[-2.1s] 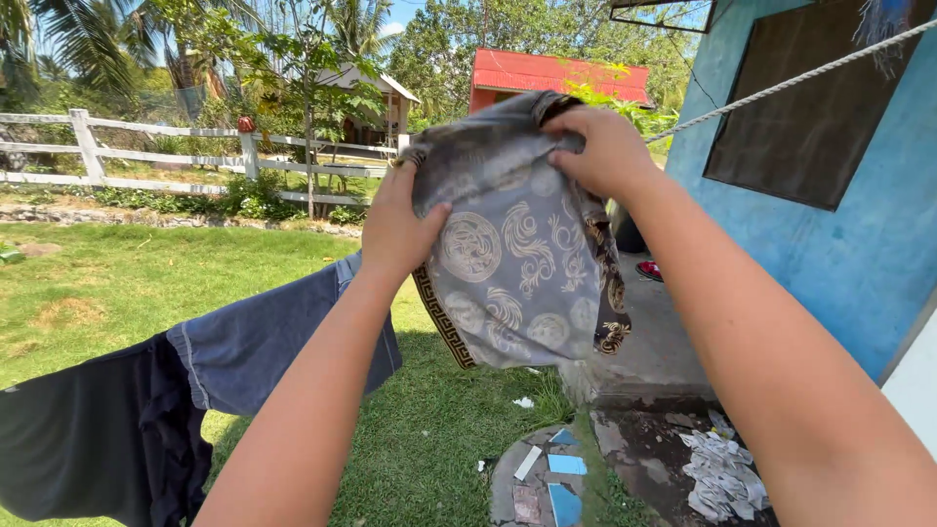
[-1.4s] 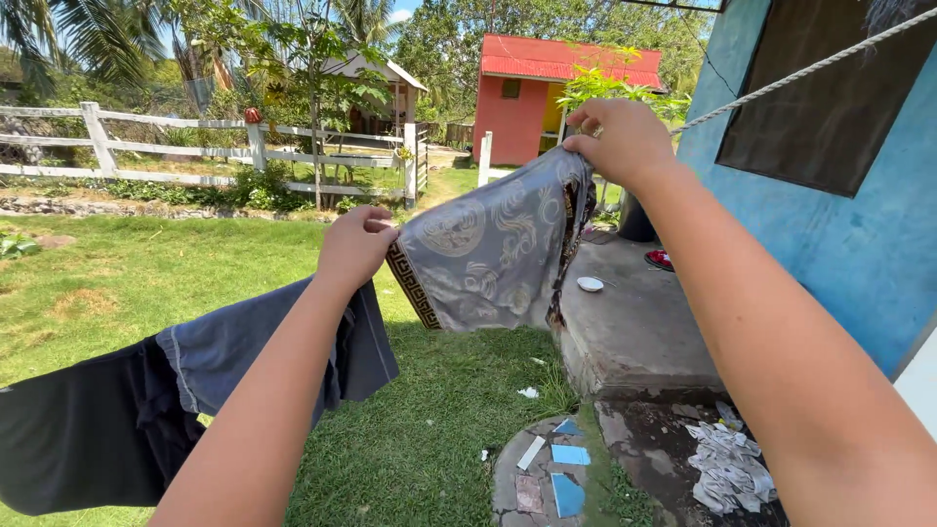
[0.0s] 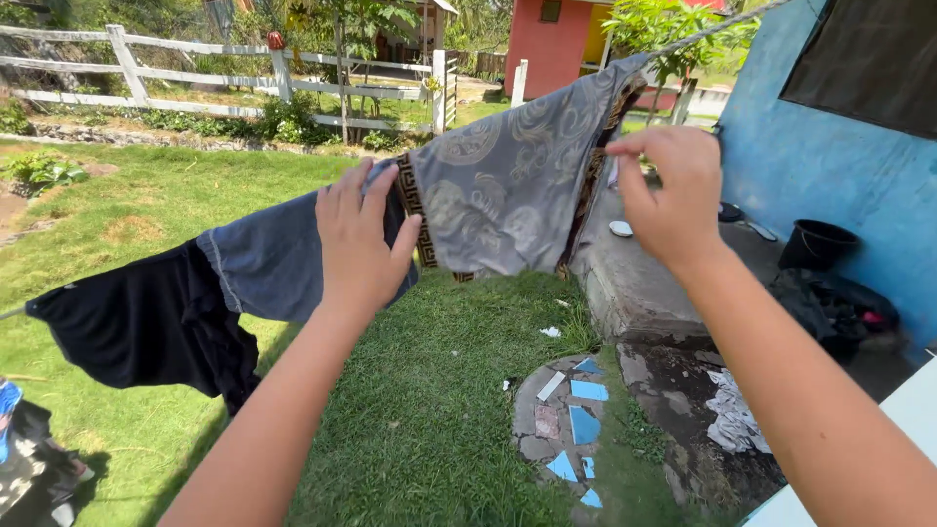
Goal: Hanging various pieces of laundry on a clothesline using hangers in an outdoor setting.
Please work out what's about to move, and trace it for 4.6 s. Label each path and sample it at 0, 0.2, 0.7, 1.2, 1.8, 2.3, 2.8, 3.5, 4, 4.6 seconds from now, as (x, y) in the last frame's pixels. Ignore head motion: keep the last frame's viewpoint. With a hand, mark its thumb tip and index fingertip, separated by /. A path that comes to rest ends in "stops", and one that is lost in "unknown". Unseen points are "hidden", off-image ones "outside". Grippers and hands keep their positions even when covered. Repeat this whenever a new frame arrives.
left hand: (416, 219)/(391, 171) (364, 414)/(357, 408) outside outside outside outside outside outside (134, 499)/outside (400, 495)/(406, 526)
right hand: (624, 158)/(617, 157) (500, 366)/(494, 363) outside outside outside outside outside outside outside outside

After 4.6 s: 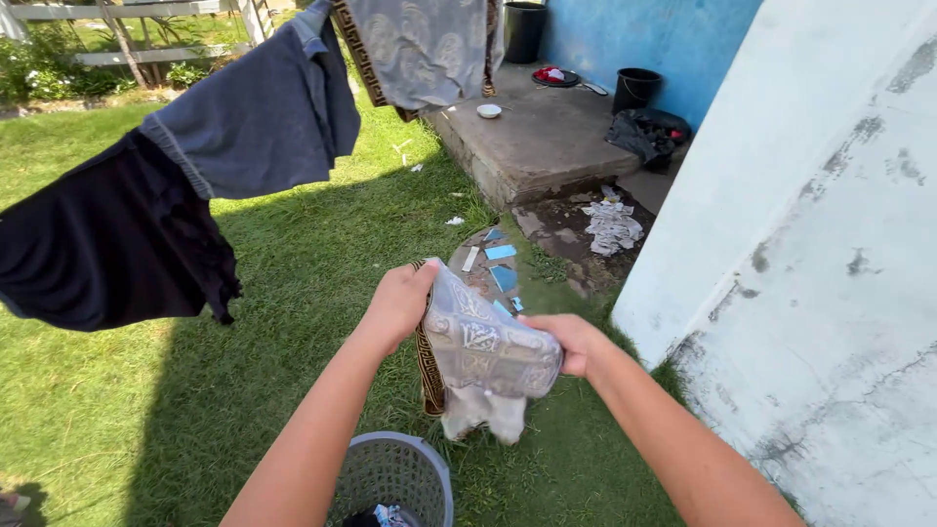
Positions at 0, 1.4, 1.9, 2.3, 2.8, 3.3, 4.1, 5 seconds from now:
light grey square-print boxer shorts: (480, 351) (592, 118) outside outside outside outside hidden hidden
left hand: (434, 262)/(440, 289) (573, 110)/(562, 70) outside outside outside outside (370, 500)/(369, 508) (365, 524)/outside
right hand: (526, 318)/(515, 324) (624, 99)/(634, 60) outside outside outside outside (392, 404)/(391, 405) (390, 503)/(378, 508)

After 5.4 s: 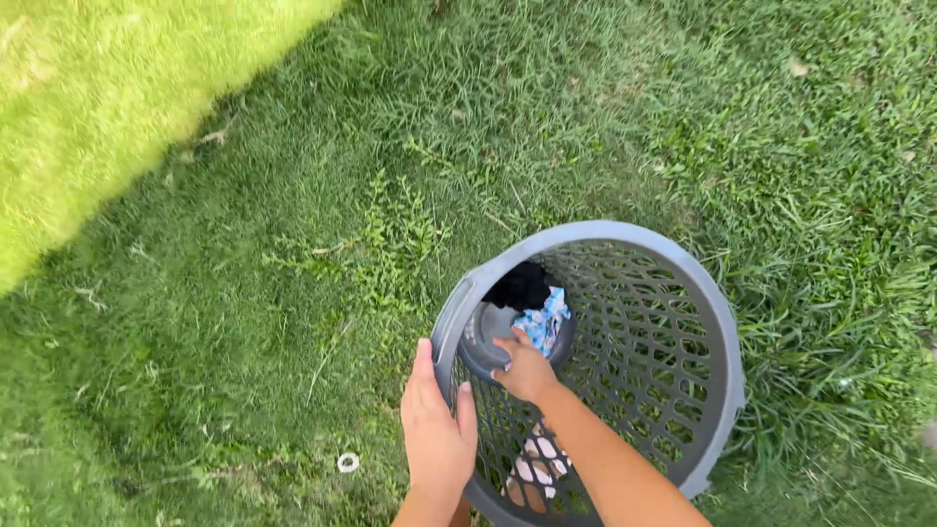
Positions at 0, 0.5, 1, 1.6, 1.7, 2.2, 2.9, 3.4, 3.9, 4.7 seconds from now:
black shorts: (518, 285) (513, 275) (560, 395) hidden hidden hidden hidden hidden hidden hidden
left hand: (464, 384)/(419, 339) (448, 370)/(414, 332) (518, 462)/(478, 402) unknown
right hand: (495, 375)/(497, 340) (512, 296)/(515, 286) (584, 428)/(598, 419) unknown

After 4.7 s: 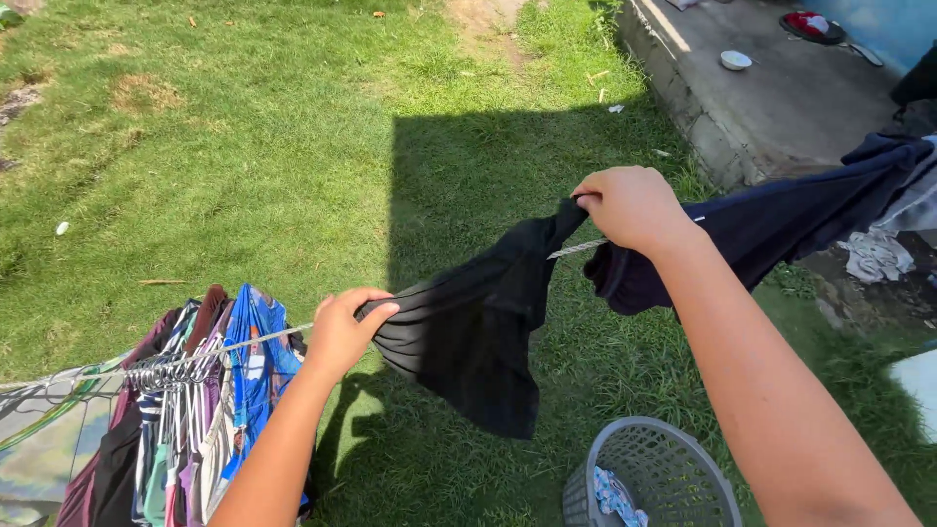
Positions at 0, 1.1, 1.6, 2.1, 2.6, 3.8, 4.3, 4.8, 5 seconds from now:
black shorts: (476, 325) hidden hidden hidden hidden (499, 345) stops
blue and pink plaid shorts: (616, 496) (616, 496) (616, 496) (628, 492) (681, 515) (789, 468) (626, 480) (445, 481) (381, 496)
left hand: (395, 310)/(388, 303) outside/(683, 518) (629, 500)/(623, 477) (628, 490)/(624, 470) (644, 512)/(645, 479) (802, 462)/(834, 416) (509, 387)/(513, 380) (324, 479)/(299, 418) (260, 513)/(232, 474)
right hand: (576, 200)/(576, 197) outside (620, 523)/(634, 511) (603, 506)/(605, 498) outside/(703, 525) (883, 461)/(857, 441) (735, 368)/(753, 360) (571, 451)/(560, 422) (499, 423)/(486, 394)

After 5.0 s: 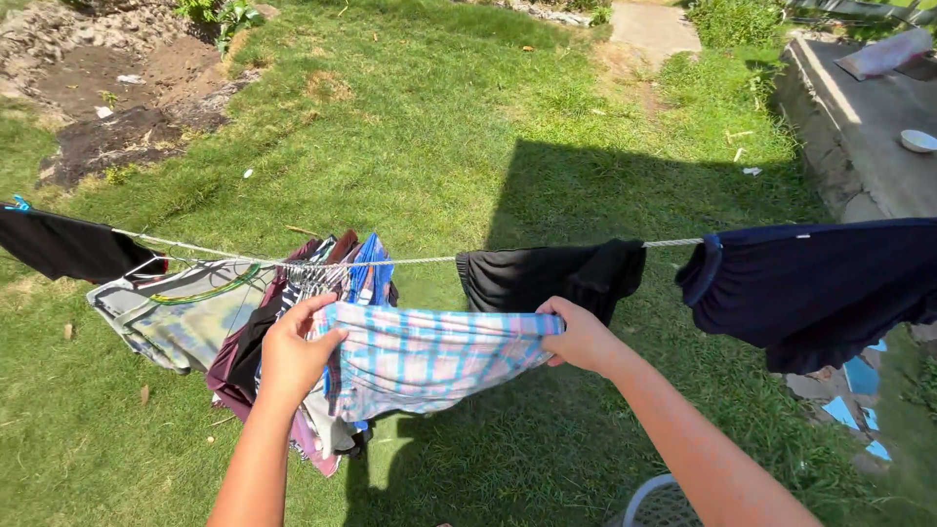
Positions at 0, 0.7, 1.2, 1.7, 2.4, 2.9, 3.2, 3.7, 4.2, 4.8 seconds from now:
black shorts: (549, 278) (549, 278) (549, 278) (549, 278) (549, 278) (555, 276) (557, 293) (596, 281) (596, 281) hidden
blue and pink plaid shorts: (432, 356) (431, 268) (417, 286) (437, 259) (444, 275) (414, 282) stops
left hand: (345, 332)/(336, 297) (379, 262)/(374, 250) (365, 267)/(357, 261) (378, 251)/(375, 252) (414, 252)/(415, 255) (505, 264)/(504, 258) (490, 273)/(489, 261) (428, 411)/(407, 387) outside outside
right hand: (542, 345)/(537, 322) (470, 235)/(481, 214) (466, 253)/(468, 229) (509, 214)/(510, 216) (494, 241)/(501, 236) (643, 273)/(628, 260) (635, 279)/(641, 238) (569, 358)/(571, 346) (373, 450)/(368, 434) (87, 484)/(93, 470)

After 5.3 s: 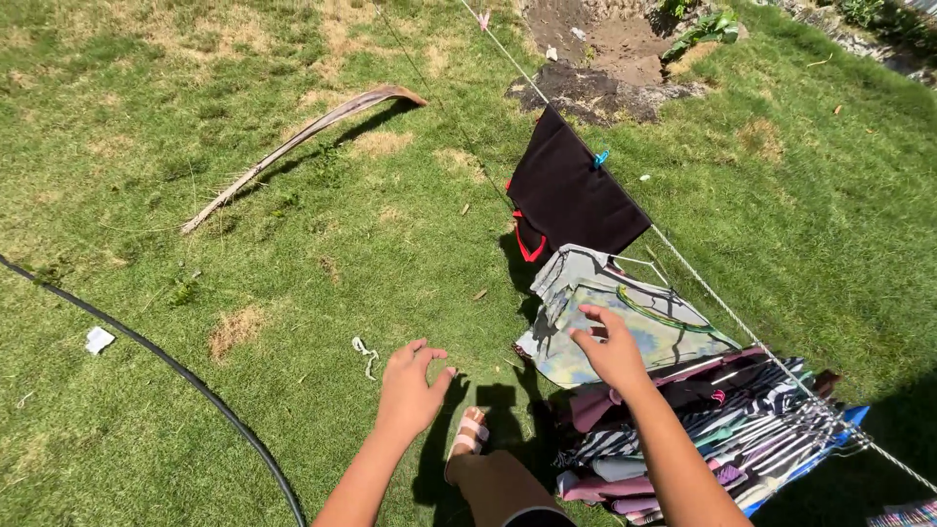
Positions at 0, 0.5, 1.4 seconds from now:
left hand: (450, 371)/(440, 355) (427, 219)/(416, 209) (361, 111)/(350, 107)
right hand: (571, 331)/(580, 309) (524, 198)/(529, 186) (484, 106)/(493, 101)

